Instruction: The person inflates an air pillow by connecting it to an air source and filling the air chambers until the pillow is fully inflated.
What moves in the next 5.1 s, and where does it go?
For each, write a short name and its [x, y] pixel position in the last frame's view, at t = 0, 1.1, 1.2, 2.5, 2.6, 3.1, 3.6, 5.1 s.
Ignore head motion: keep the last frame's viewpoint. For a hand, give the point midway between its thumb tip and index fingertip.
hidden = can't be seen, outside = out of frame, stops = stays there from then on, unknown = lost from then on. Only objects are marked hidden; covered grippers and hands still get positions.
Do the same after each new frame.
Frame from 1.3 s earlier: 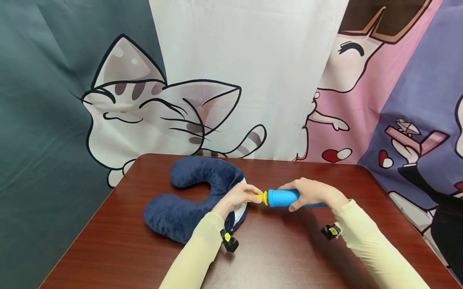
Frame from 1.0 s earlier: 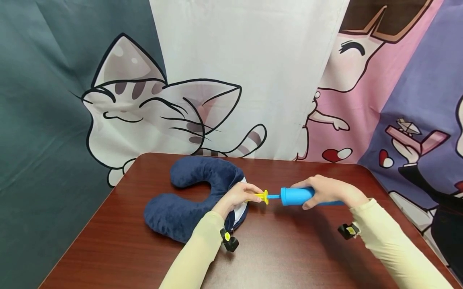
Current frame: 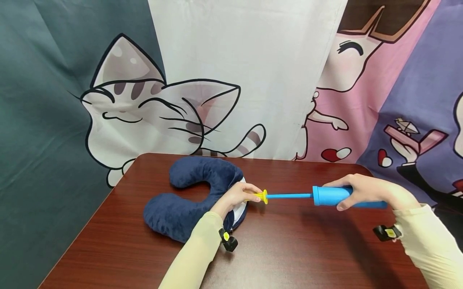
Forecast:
blue hand air pump with yellow nozzle: [330, 196] [302, 195] [299, 195] [296, 195] [301, 195] [321, 196] [330, 196] [283, 193]
right hand: [331, 198] [299, 198] [296, 198] [294, 197] [298, 198] [320, 199] [328, 199] [279, 196]

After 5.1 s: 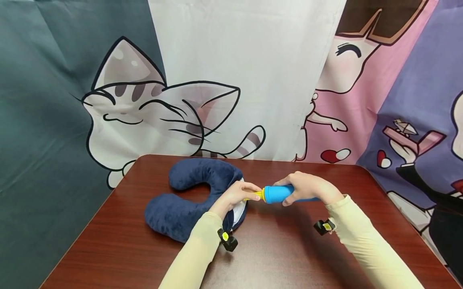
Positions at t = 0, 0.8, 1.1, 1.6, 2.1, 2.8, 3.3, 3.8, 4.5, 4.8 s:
blue hand air pump with yellow nozzle: [282, 193] [304, 195] [318, 196] [329, 197] [327, 198] [295, 198] [282, 200] [295, 199] [328, 200] [333, 200]
right hand: [278, 196] [303, 198] [316, 199] [330, 199] [325, 201] [292, 201] [279, 204] [294, 204] [327, 204] [332, 203]

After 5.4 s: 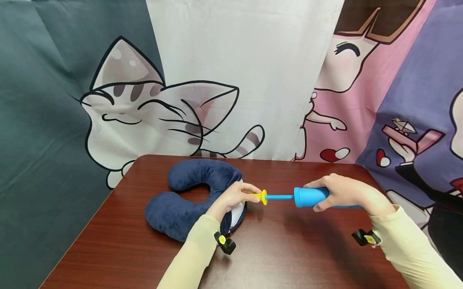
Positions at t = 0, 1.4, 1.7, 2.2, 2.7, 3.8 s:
blue hand air pump with yellow nozzle: [312, 197] [285, 194] [296, 194] [318, 194] [333, 193] [306, 192]
right hand: [310, 200] [283, 197] [295, 197] [318, 197] [333, 197] [304, 195]

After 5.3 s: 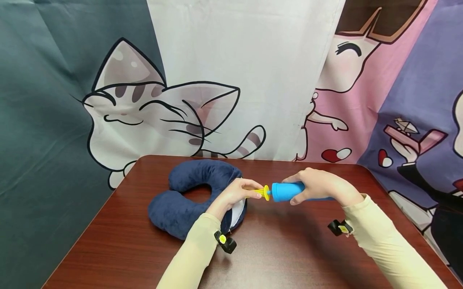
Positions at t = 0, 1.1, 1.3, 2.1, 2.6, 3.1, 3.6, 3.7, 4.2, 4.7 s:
blue hand air pump with yellow nozzle: [290, 192] [330, 193] [333, 192] [321, 195] [303, 195] [287, 194] [287, 195] [289, 195] [311, 196] [328, 196]
right hand: [287, 195] [330, 196] [334, 195] [320, 198] [301, 199] [284, 198] [285, 199] [288, 199] [309, 201] [327, 200]

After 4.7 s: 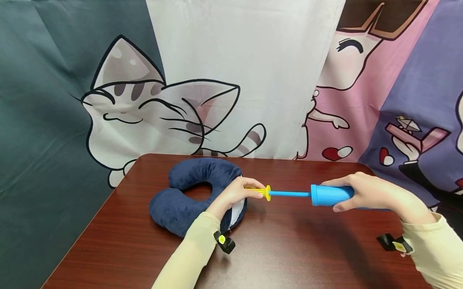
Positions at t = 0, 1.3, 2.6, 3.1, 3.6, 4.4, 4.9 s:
blue hand air pump with yellow nozzle: [328, 195] [322, 194] [285, 192] [291, 192] [312, 193] [336, 195] [337, 195]
right hand: [328, 199] [319, 197] [281, 194] [288, 196] [309, 197] [336, 198] [336, 198]

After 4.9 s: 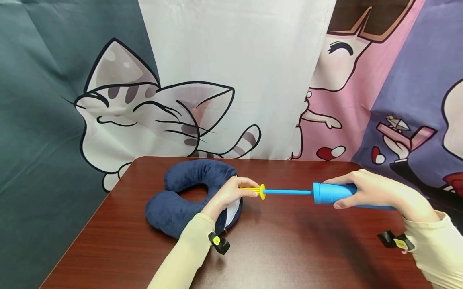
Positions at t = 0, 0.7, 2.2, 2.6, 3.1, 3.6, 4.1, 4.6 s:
blue hand air pump with yellow nozzle: [331, 193] [310, 190] [281, 190] [291, 190] [314, 191] [330, 192] [331, 192] [312, 191]
right hand: [330, 196] [308, 194] [277, 192] [288, 193] [311, 195] [329, 195] [329, 195] [308, 194]

